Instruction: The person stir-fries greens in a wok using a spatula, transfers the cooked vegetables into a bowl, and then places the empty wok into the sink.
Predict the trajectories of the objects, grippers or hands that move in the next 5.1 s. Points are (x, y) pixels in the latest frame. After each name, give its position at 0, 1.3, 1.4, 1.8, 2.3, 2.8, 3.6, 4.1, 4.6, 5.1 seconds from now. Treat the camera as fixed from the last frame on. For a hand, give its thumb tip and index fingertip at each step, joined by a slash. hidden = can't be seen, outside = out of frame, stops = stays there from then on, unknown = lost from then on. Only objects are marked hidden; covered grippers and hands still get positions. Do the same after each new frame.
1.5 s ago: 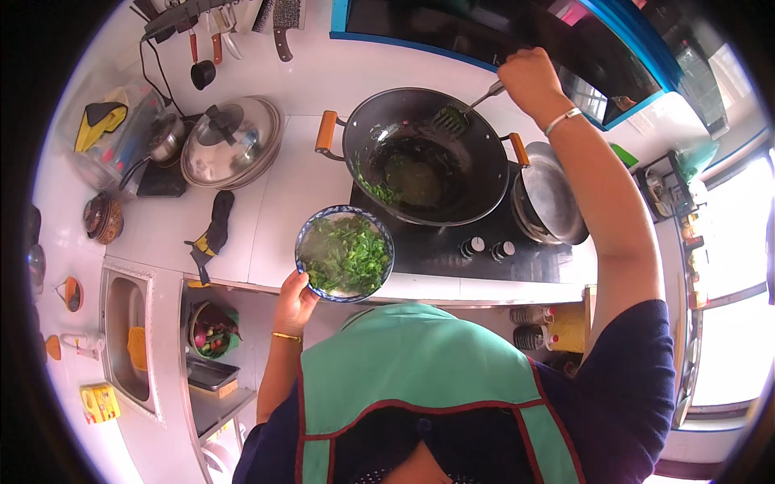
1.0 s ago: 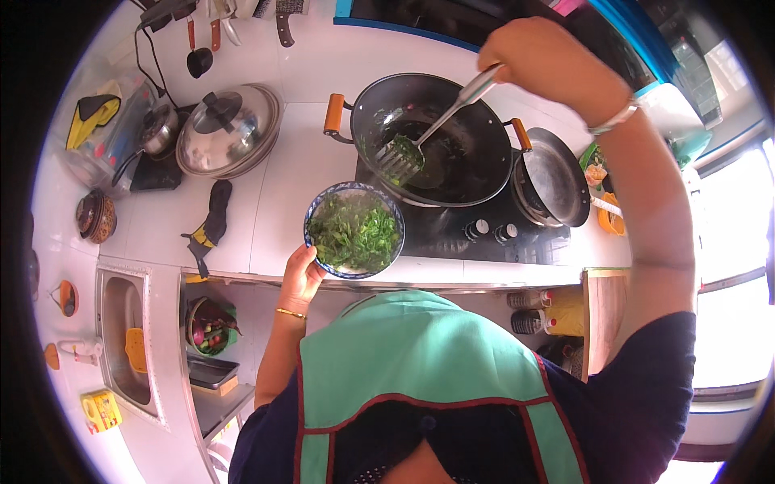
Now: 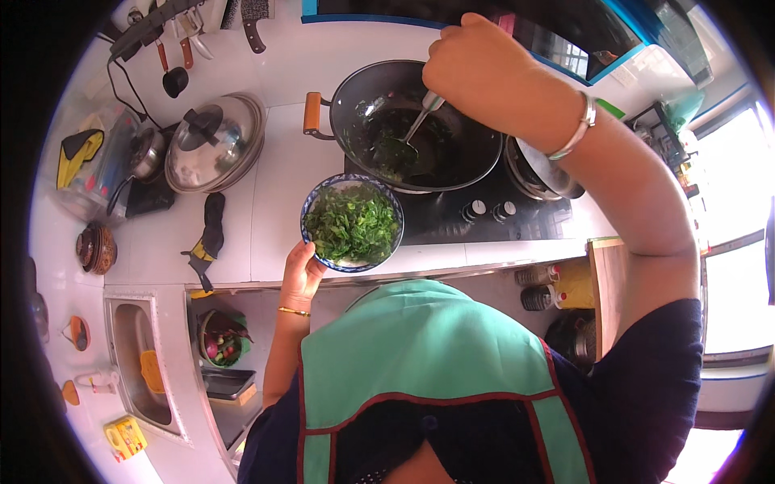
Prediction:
blue-and-white bowl of greens: (351, 223) (346, 225) (347, 225) (352, 223) (359, 229) (364, 232) (352, 224) (349, 225) (340, 223) (353, 226)
slotted metal spatula: (414, 128) (431, 94) (430, 102) (455, 81) (455, 113) (449, 122) (443, 89) (438, 130) (449, 95) (439, 138)
left hand: (310, 243)/(321, 231) (304, 255)/(314, 242) (303, 254)/(313, 241) (307, 254)/(315, 240) (320, 267)/(324, 251) (325, 274)/(328, 259) (311, 247)/(323, 234) (312, 235)/(327, 226) (310, 235)/(325, 224) (317, 237)/(332, 227)
right hand: (465, 77)/(464, 78) (484, 79)/(481, 71) (488, 91)/(483, 81) (520, 82)/(511, 69) (520, 104)/(509, 92) (516, 108)/(504, 97) (491, 90)/(479, 81) (576, 122)/(551, 87) (541, 92)/(518, 75) (478, 119)/(471, 111)

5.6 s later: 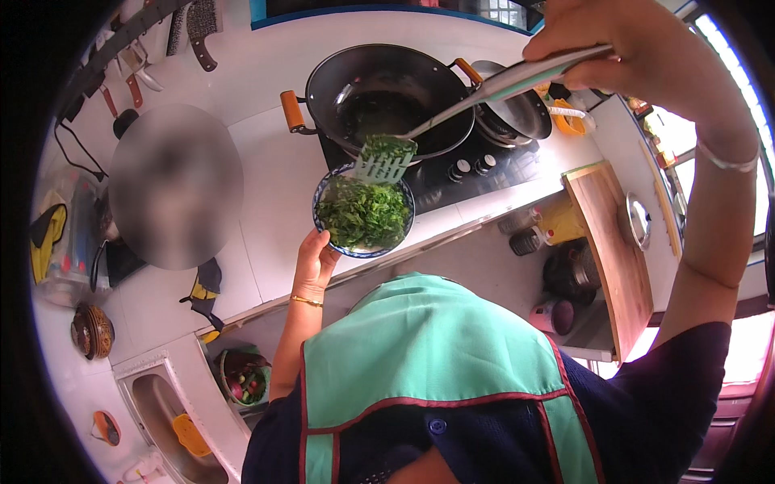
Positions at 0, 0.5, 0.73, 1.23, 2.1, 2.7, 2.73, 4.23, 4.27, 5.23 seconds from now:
blue-and-white bowl of greens: (363, 212) (366, 217) (363, 218) (371, 213) (328, 231) stops
slotted metal spatula: (454, 111) (397, 53) (396, 67) (443, 73) (414, 189) (385, 237) (383, 239) (324, 246) (320, 248) (129, 261)
left hand: (326, 230)/(335, 216) (332, 240)/(339, 227) (330, 243)/(336, 231) (335, 234)/(343, 221) (320, 257)/(316, 251) (420, 257)/(418, 253) (423, 259)/(416, 255) (360, 320)/(330, 302) (358, 323)/(330, 307) (131, 333)/(156, 307)
right hand: (581, 80)/(547, 52) (445, 48)/(430, 42) (433, 71)/(425, 62) (571, 41)/(554, 36) (489, 212)/(479, 194) (448, 266)/(432, 261) (445, 271)/(428, 266) (406, 286)/(391, 281) (408, 288)/(393, 283) (118, 162)/(116, 161)

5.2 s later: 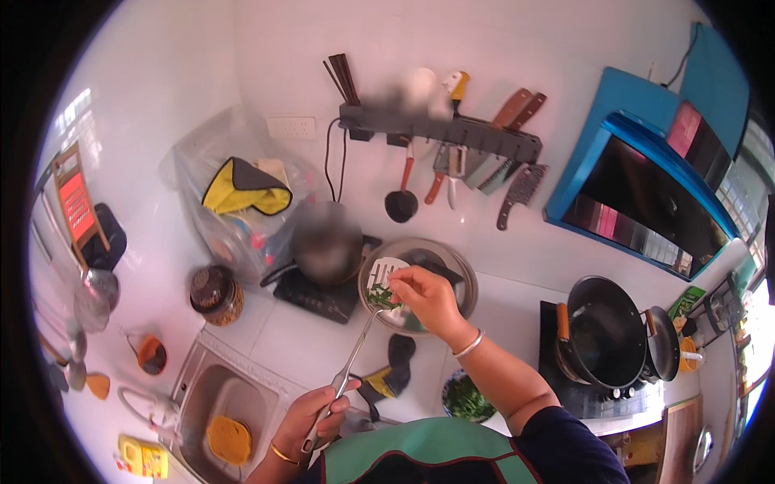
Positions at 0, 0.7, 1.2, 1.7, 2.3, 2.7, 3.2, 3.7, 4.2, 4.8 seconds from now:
slotted metal spatula: (357, 347) (329, 190) (348, 202) (365, 365) (409, 433) (404, 437) (404, 431) (404, 403) (405, 397) (391, 407)
dark chopstick: hidden hidden (360, 70) (441, 359) (469, 421) (474, 406) (474, 405) (470, 389) (460, 406) (464, 402)
left hand: (329, 390)/(355, 386) (313, 174)/(320, 179) (328, 188)/(335, 192) (338, 384)/(356, 395) (393, 456)/(404, 462) (390, 459)/(403, 464) (390, 454)/(403, 460) (377, 435)/(381, 421) (389, 418)/(379, 414) (371, 432)/(363, 429)
right hand: (394, 284)/(389, 279) (343, 93)/(350, 92) (356, 67)/(364, 64) (460, 362)/(457, 360) (474, 420)/(469, 421) (477, 405)/(474, 406) (474, 405)/(469, 405) (487, 399)/(483, 399) (470, 408)/(465, 407) (471, 403)/(467, 403)

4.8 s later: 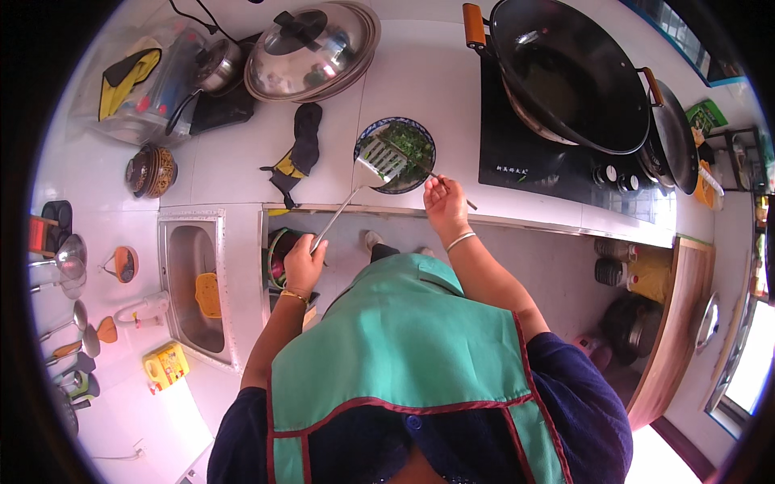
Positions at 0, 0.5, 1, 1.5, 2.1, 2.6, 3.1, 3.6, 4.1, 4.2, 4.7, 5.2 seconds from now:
slotted metal spatula: (346, 203) (330, 143) (363, 128) (368, 113) (536, 82) (193, 289) stops
black wok with wooden handles: (568, 77) (568, 77) (568, 77) (568, 77) (568, 77) (566, 76) (552, 82) (402, 115) (218, 267) (208, 273) (196, 263) (196, 271)
dark chopstick: (436, 178) (448, 161) (432, 131) (441, 116) hidden hidden hidden hidden hidden hidden hidden hidden
left hand: (325, 243)/(316, 242) (312, 186)/(303, 189) (341, 164)/(333, 164) (346, 154)/(339, 149) (549, 92)/(536, 65) (509, 29)/(511, 20) (445, 33)/(432, 34) (247, 147)/(246, 143) (185, 326)/(185, 324) (188, 331)/(189, 329) (201, 319)/(201, 318) (182, 321)/(179, 320)
right hand: (447, 179)/(441, 178) (451, 158)/(444, 157) (429, 149)/(429, 136) (441, 139)/(439, 123) (584, 126)/(583, 119) (649, 92)/(647, 84) (648, 84)/(644, 88) (549, 52)/(560, 46) (225, 171)/(233, 153) (201, 186)/(205, 171) (176, 201)/(176, 189) (193, 207)/(191, 193)

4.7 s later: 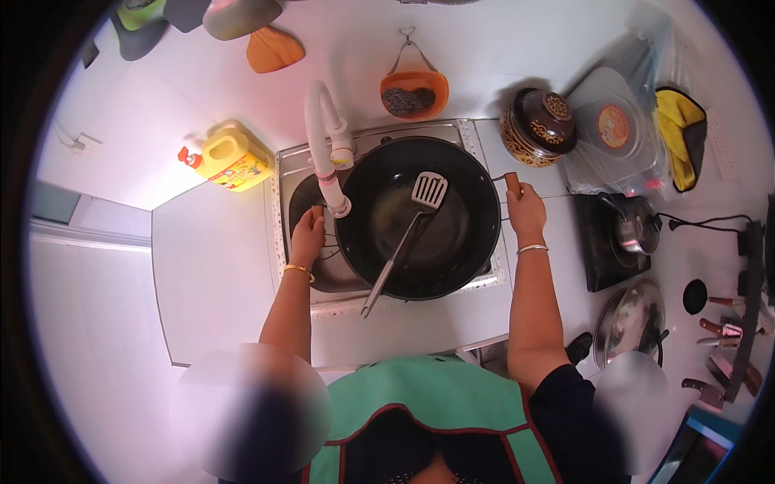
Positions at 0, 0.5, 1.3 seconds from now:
left hand: (322, 218)/(318, 211) (310, 183)/(303, 169) (313, 186)/(315, 176)
right hand: (509, 192)/(519, 187) (494, 212)/(507, 202) (500, 339)/(508, 328)

